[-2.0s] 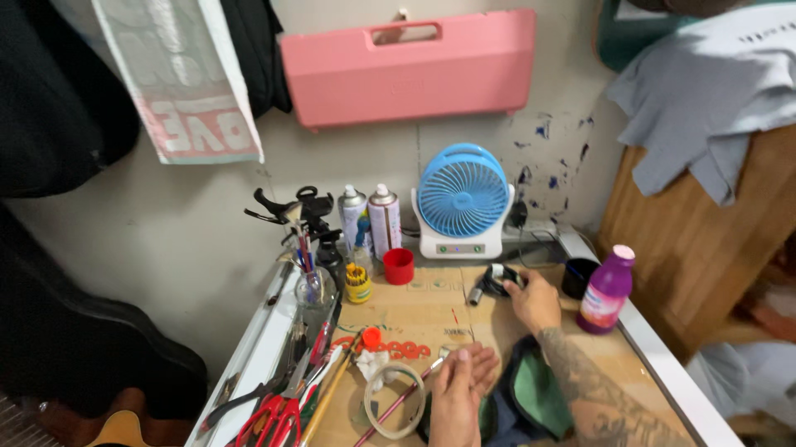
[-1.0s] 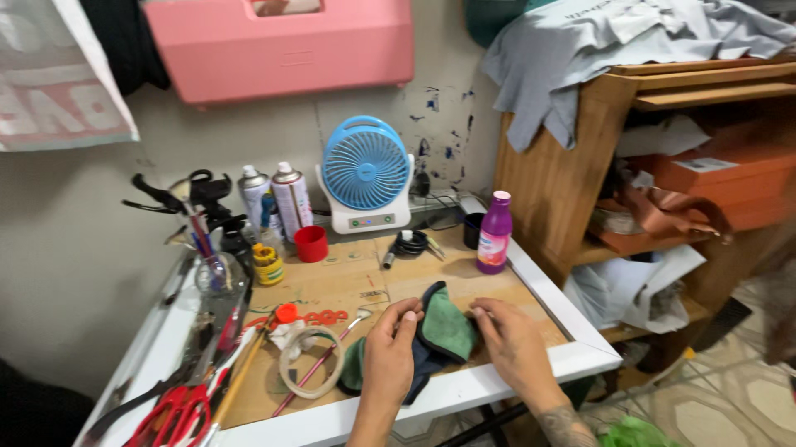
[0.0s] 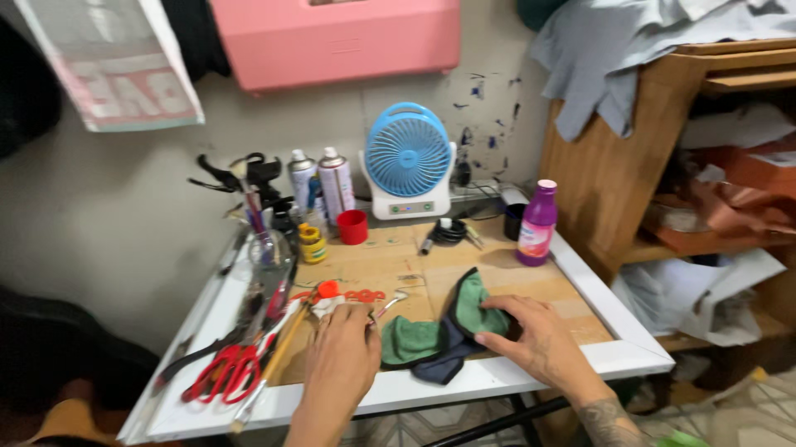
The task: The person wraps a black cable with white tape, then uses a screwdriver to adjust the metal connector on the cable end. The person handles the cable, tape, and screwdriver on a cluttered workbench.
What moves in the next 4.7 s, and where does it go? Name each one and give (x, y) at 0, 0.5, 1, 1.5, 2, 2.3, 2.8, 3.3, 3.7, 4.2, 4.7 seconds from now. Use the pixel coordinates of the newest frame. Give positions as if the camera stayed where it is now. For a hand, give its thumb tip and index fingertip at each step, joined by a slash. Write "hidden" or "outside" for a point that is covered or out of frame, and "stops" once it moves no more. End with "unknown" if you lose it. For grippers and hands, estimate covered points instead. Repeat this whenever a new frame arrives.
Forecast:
navy and green cloth: (445, 335) (442, 337) (440, 334) (441, 335) (442, 333) (443, 334) (443, 335) (442, 337) (444, 335) (472, 323) (456, 339)
roll of masking tape: (348, 318) (314, 297) (236, 323) (240, 325) stops
crumpled white tissue: (326, 305) (326, 305) (326, 305) (260, 267) (242, 326) stops
pink fan paintbrush: (383, 309) (383, 309) (383, 309) (383, 309) (383, 309) (383, 309) (383, 309) (372, 318) (314, 273) (324, 336) (324, 336)
yellow-handled paintbrush: (276, 356) (276, 356) (276, 356) (276, 356) (304, 305) (300, 314) (293, 328) (285, 344) stops
left hand: (375, 328)/(370, 309) (323, 318)/(329, 307) (279, 321)/(281, 295) (249, 288)/(248, 286) (311, 337)/(318, 334) (298, 304)/(301, 306) (324, 279)/(325, 273) (359, 322)/(351, 315) (311, 306)/(305, 302) (447, 348)/(419, 326) (402, 297)/(401, 295)
right hand: (481, 341)/(486, 307) (481, 333)/(488, 311) (484, 320)/(492, 304) (486, 321)/(490, 306) (490, 320)/(494, 306) (491, 319)/(494, 307) (492, 319)/(495, 309) (491, 324)/(495, 307) (495, 327)/(498, 317) (532, 298)/(524, 288) (458, 312)/(440, 301)

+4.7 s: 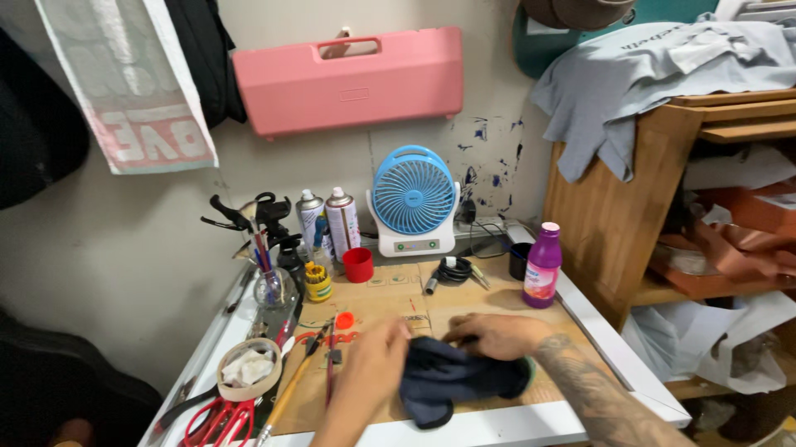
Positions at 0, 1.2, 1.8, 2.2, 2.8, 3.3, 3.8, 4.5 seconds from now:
navy and green cloth: (458, 375) (480, 322) (461, 391) (451, 371) (452, 365) (437, 380) stops
left hand: (404, 332)/(403, 330) (364, 287)/(366, 277) (374, 281)/(368, 274) (422, 345)/(407, 330) (425, 340)/(400, 316) (545, 372)/(524, 332) outside outside
right hand: (460, 347)/(442, 335) (601, 246)/(603, 235) (569, 282)/(557, 256) (477, 333)/(477, 317) (475, 328)/(476, 305) (619, 368)/(618, 320) outside outside

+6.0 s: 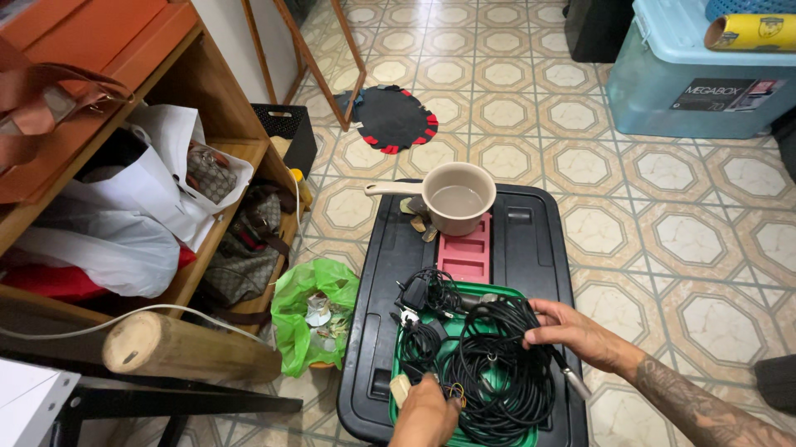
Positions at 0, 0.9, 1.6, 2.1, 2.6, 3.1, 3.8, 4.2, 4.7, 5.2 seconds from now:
large coiled black cable with metal connectors: (500, 366) (438, 363) outside outside outside outside outside outside outside outside
left hand: (456, 402)/(431, 386) (405, 327)/(430, 329) outside outside outside outside outside outside outside outside
right hand: (528, 337)/(509, 320) (440, 352)/(424, 324) outside outside outside outside outside outside outside outside

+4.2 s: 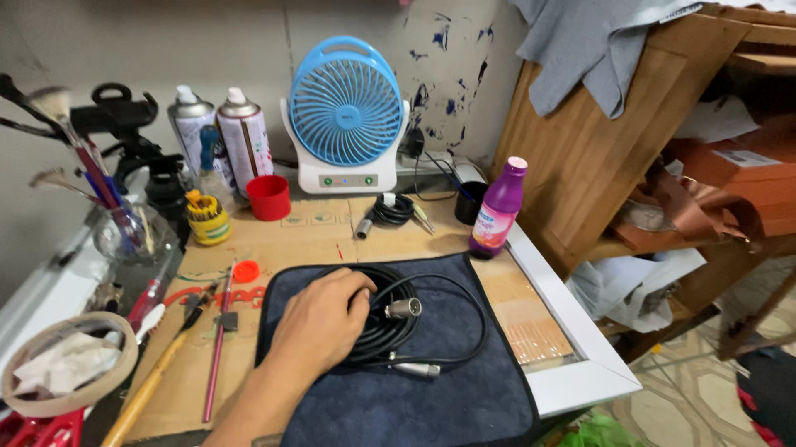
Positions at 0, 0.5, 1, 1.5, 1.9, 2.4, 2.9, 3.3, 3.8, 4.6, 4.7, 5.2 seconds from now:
large coiled black cable with metal connectors: (367, 315) (376, 316) (352, 317) (347, 325) (348, 324) (345, 330) (338, 323) (331, 330) (333, 329) (338, 330) (335, 333) (329, 324)
left hand: (363, 295)/(368, 291) (369, 290)/(373, 285) (301, 256)/(308, 251) (338, 290)/(328, 279) (304, 281)/(304, 276) (309, 301)/(297, 274) (310, 296)/(299, 268) (311, 303)/(300, 271) (297, 301)/(296, 261) (318, 295)/(314, 282) (318, 291)/(313, 281) (292, 247)/(300, 245)
right hand: (419, 400)/(408, 379) (378, 401)/(371, 372) (412, 308)/(407, 299) (404, 312)/(409, 297) (420, 299)/(420, 290) (409, 364)/(413, 346) (394, 384)/(405, 357) (354, 314)/(336, 292) (434, 224)/(441, 213) (453, 281)/(447, 246) (439, 276)/(432, 245) (351, 260)/(340, 245)

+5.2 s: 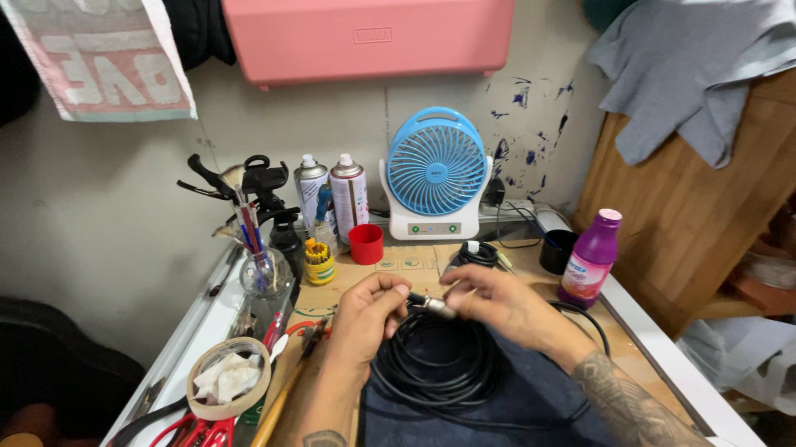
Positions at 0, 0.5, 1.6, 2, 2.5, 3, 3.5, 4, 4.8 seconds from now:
large coiled black cable with metal connectors: (435, 360) (433, 351) (444, 350) (444, 350) (443, 351) (445, 359) (462, 352) stops
left hand: (402, 289)/(407, 287) (392, 281)/(405, 273) (437, 308)/(440, 294) (437, 311)/(440, 294) (435, 310)/(436, 293) (433, 316)/(441, 301) (449, 318)/(441, 305) (451, 319)/(446, 304) (451, 309)/(444, 307)
right hand: (456, 302)/(443, 288) (458, 293)/(450, 267) (477, 284)/(466, 271) (478, 287)/(471, 279) (469, 299)/(460, 268) (457, 332)/(449, 311) (478, 295)/(467, 267) (480, 288)/(466, 265) (488, 274)/(469, 264)

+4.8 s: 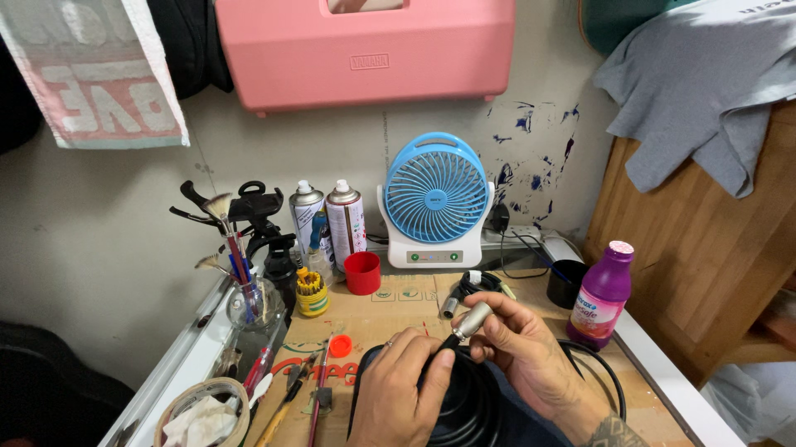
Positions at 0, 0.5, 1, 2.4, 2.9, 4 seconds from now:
large coiled black cable with metal connectors: (460, 404) (460, 404) (466, 402) (467, 398) (464, 401) (439, 401)
left hand: (447, 358)/(440, 355) (440, 350)/(438, 364) (446, 372)/(441, 337) (453, 368)/(450, 357) (442, 366)/(443, 338) (557, 413)/(569, 401)
right hand: (490, 316)/(469, 303) (485, 315)/(467, 303) (492, 307)/(479, 313) (500, 303)/(468, 295) (474, 355)/(446, 331) (561, 278)/(533, 287)

